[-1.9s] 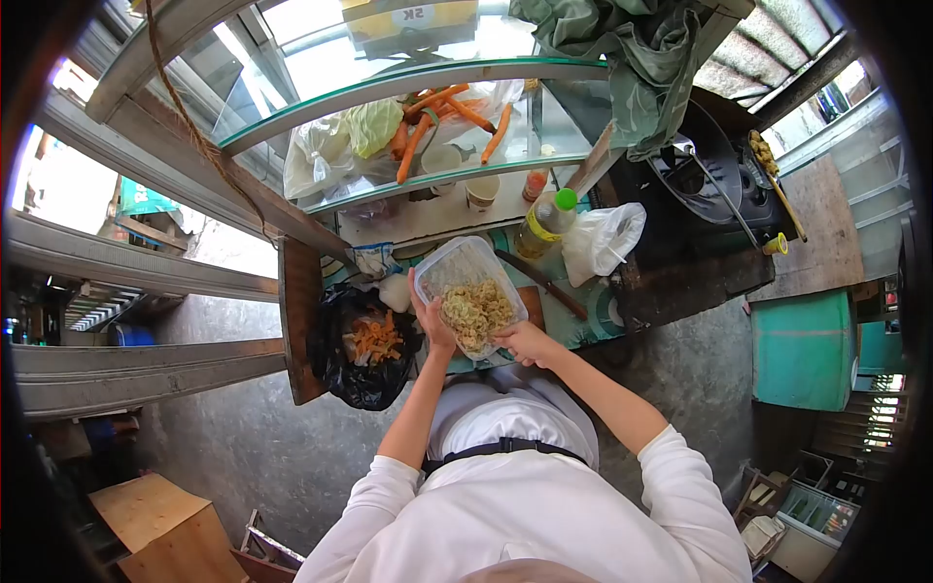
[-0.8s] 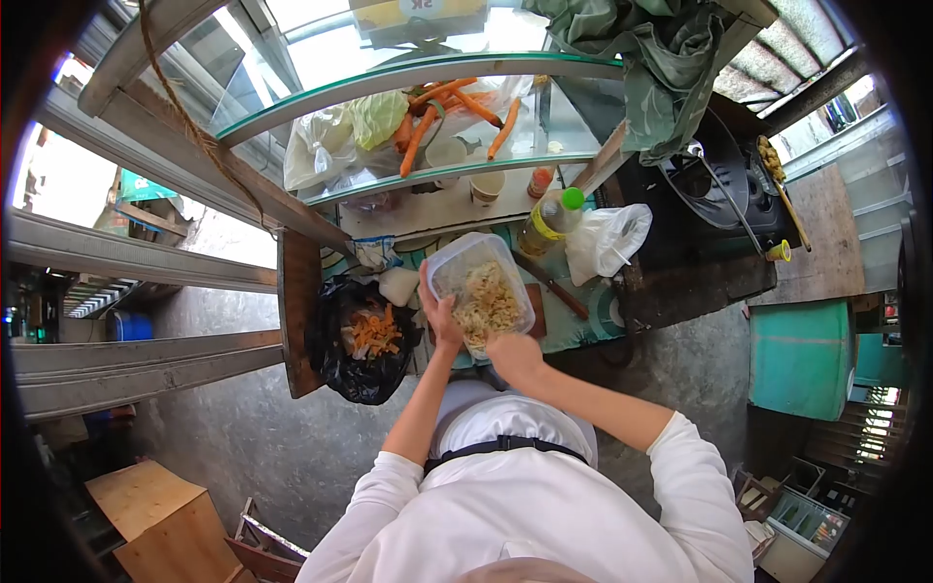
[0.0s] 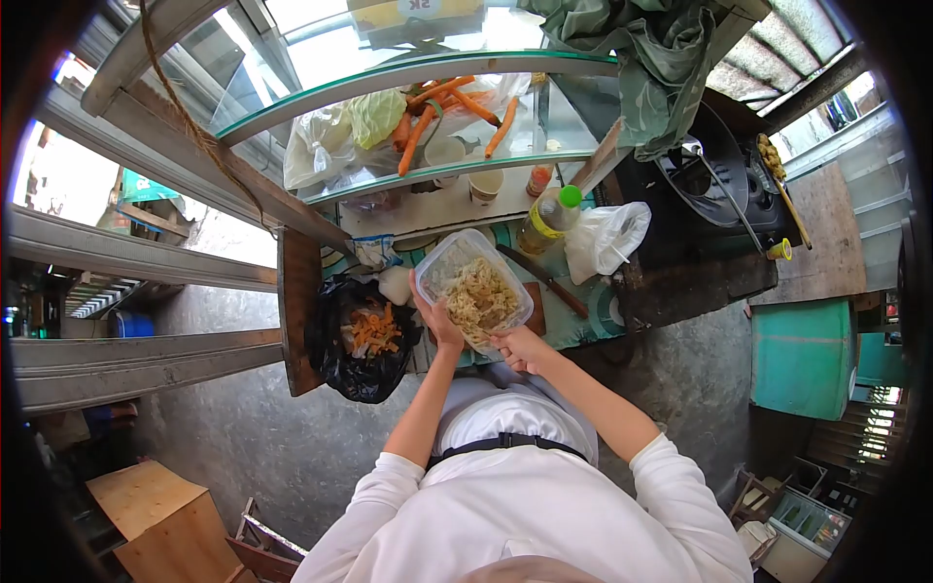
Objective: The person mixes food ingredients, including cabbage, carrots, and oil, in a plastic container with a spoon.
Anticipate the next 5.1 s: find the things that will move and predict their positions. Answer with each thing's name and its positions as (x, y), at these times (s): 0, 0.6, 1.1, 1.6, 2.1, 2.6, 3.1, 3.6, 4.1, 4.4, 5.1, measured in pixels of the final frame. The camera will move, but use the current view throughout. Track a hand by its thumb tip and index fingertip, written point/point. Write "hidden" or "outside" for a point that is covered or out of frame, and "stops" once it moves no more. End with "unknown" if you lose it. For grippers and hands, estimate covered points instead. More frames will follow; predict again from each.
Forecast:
metal mixing spoon: (483, 332) (501, 325) (517, 303) (493, 340) (501, 292) (514, 309) (504, 331) (509, 314) (488, 332) (495, 324) (508, 339)
right hand: (495, 335)/(484, 333) (524, 339)/(509, 321) (539, 325)/(536, 317) (501, 344)/(491, 341) (525, 313)/(513, 290) (535, 321)/(528, 307) (522, 334)/(515, 333) (532, 335)/(522, 321) (505, 336)/(504, 332) (510, 334)/(512, 335) (514, 340)/(508, 336)

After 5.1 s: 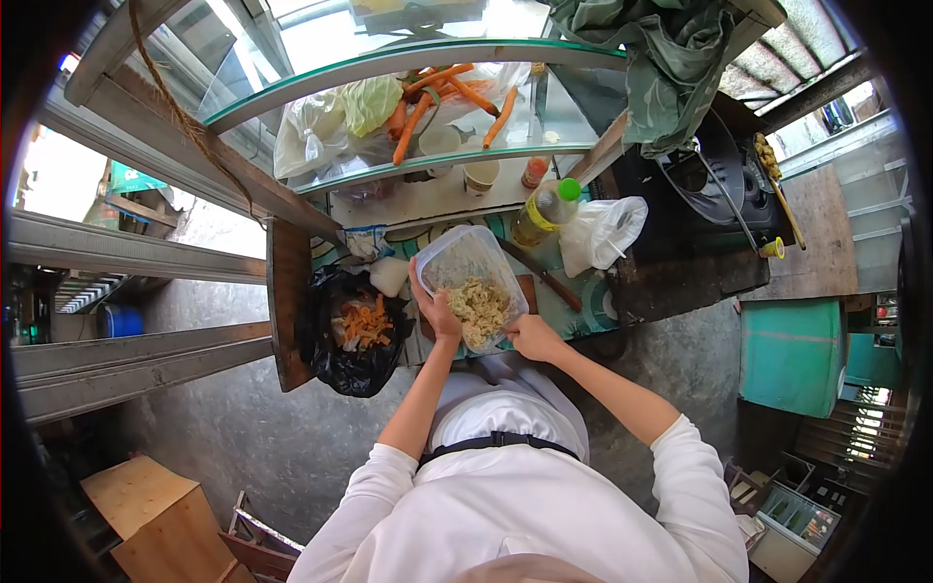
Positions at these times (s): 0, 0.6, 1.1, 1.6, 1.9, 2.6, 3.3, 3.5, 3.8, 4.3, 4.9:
metal mixing spoon: (501, 332) (498, 316) (482, 295) (482, 305) (478, 267) (490, 320) (486, 330) (497, 320) (494, 325) (506, 325) (486, 309)
right hand: (508, 334)/(502, 330) (515, 322)/(505, 307) (494, 316)/(482, 291) (495, 320)/(494, 304) (503, 290)/(490, 265) (509, 328)/(501, 323) (498, 345)/(497, 339) (523, 328)/(522, 326) (504, 337)/(504, 326) (516, 337)/(514, 329) (509, 330)/(495, 306)

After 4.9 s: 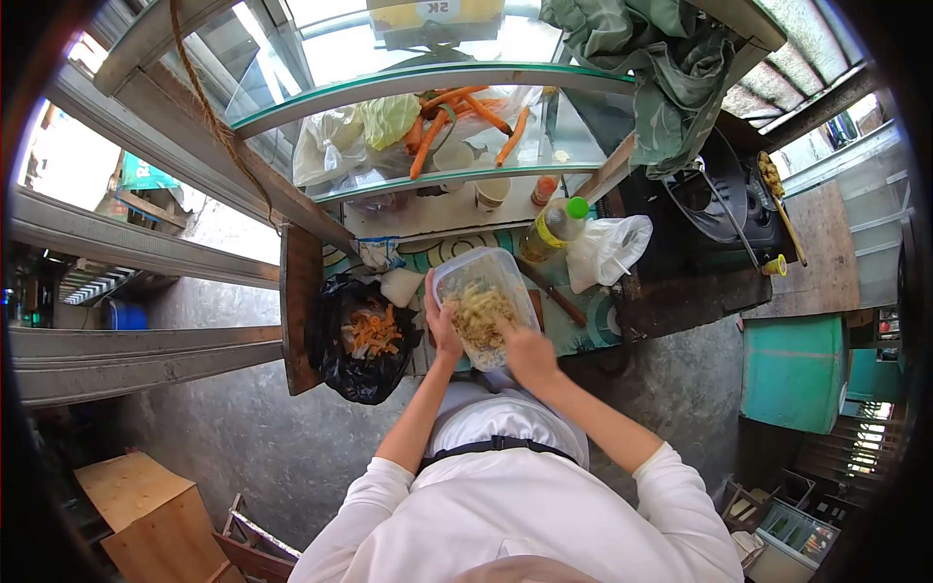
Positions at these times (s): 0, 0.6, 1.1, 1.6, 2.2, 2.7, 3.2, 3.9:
clear plastic container of vegetable mixture: (485, 306) (483, 303) (469, 299) (421, 313) (402, 303) (406, 298) (415, 296) (422, 296)
metal mixing spoon: (497, 319) (513, 336) (512, 305) (528, 311) stops
paper cup: (491, 194) (491, 194) (491, 194) (491, 194) (486, 214) (476, 303) (476, 317) (488, 307)
left hand: (446, 307)/(427, 276) (453, 306)/(429, 272) (435, 303)/(411, 276) (385, 326)/(363, 304) (368, 320)/(343, 300) (379, 321)/(346, 303) (387, 321)/(354, 299) (394, 320)/(362, 297)
right hand: (516, 342)/(503, 319) (524, 354)/(514, 337) (525, 321)/(519, 316) (478, 235)/(512, 192) (474, 229)/(483, 197) (489, 324)/(477, 283) (490, 338)/(481, 300) (504, 331)/(497, 291)

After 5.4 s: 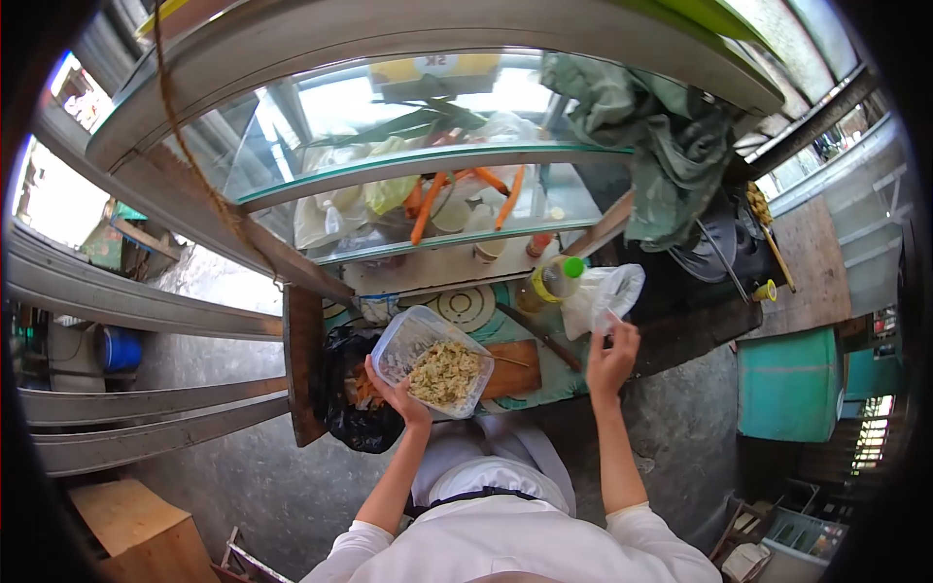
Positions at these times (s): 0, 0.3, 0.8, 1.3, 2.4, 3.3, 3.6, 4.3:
clear plastic container of vegetable mixture: (432, 361) (466, 359) (530, 374) (557, 375) (564, 363) (537, 370) (509, 378) (489, 378)
metal mixing spoon: (499, 359) (499, 359) (499, 359) (499, 359) (499, 359) (499, 359) (519, 353) (511, 373)
white plastic spoon: (612, 316) (621, 304) (623, 311) (630, 310) (610, 377) (633, 312) stops
left hand: (405, 382)/(369, 355) (434, 377)/(400, 350) (506, 399)/(465, 379) (534, 396)/(494, 373) (537, 378)/(501, 355) (509, 390)/(472, 368) (480, 397)/(445, 376) (466, 392)/(432, 373)
right hand: (596, 327)/(615, 312) (615, 304)/(615, 302) (632, 311)/(622, 315) (654, 313)/(642, 312) (642, 393)/(632, 391) (638, 319)/(667, 298) (562, 381)/(568, 371) (542, 401)/(546, 400)

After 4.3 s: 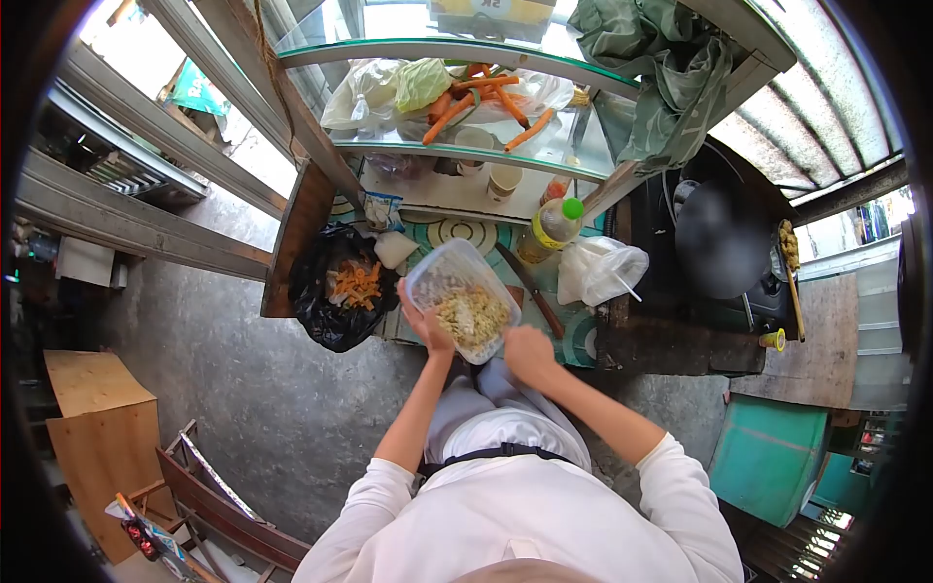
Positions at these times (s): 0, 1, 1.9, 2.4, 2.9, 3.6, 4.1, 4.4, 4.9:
metal mixing spoon: (499, 334) (501, 343) (510, 332) (492, 334) (504, 324) (486, 328) (486, 347) (490, 313) (492, 347)
left hand: (435, 306)/(408, 278) (441, 301)/(412, 272) (442, 299)/(416, 264) (435, 300)/(416, 263) (432, 302)/(410, 268) (429, 291)/(406, 256) (433, 296)/(413, 261) stops
right hand: (509, 344)/(514, 345) (507, 346)/(504, 344) (521, 336)/(523, 332) (508, 347)/(503, 334) (519, 338)/(519, 339) (507, 342)/(498, 324) (501, 351)/(496, 346) (511, 335)/(504, 314) (507, 352)/(503, 344)

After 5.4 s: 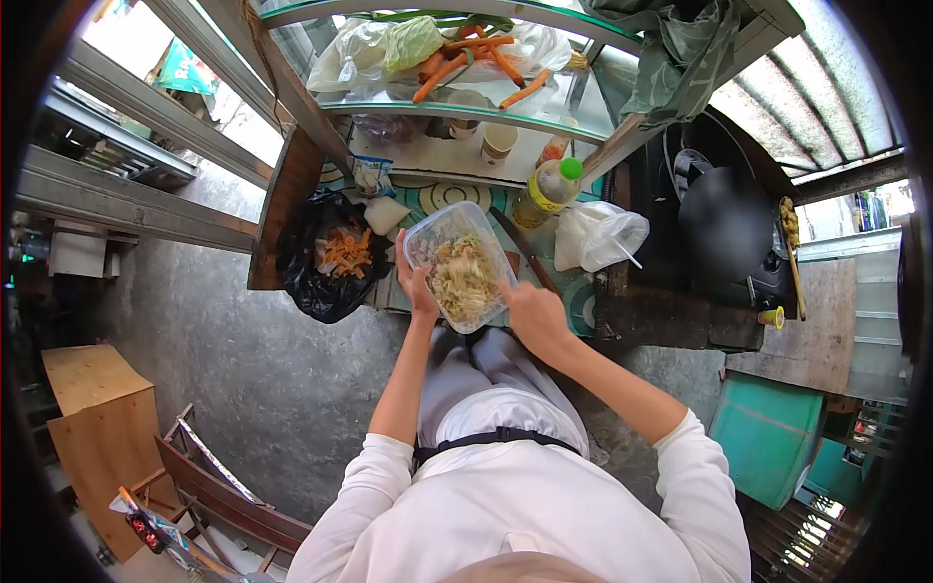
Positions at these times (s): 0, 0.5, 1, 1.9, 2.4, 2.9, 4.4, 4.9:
metal mixing spoon: (491, 283) (510, 273) (498, 296) (488, 287) (481, 305) (470, 282) (465, 299) (502, 278)
right hand: (508, 302)/(497, 284) (528, 290)/(528, 284) (514, 306)/(506, 296) (498, 301)/(500, 304) (497, 314)/(491, 310) (481, 293)/(479, 285) (477, 295)/(467, 300) (520, 287)/(517, 302)

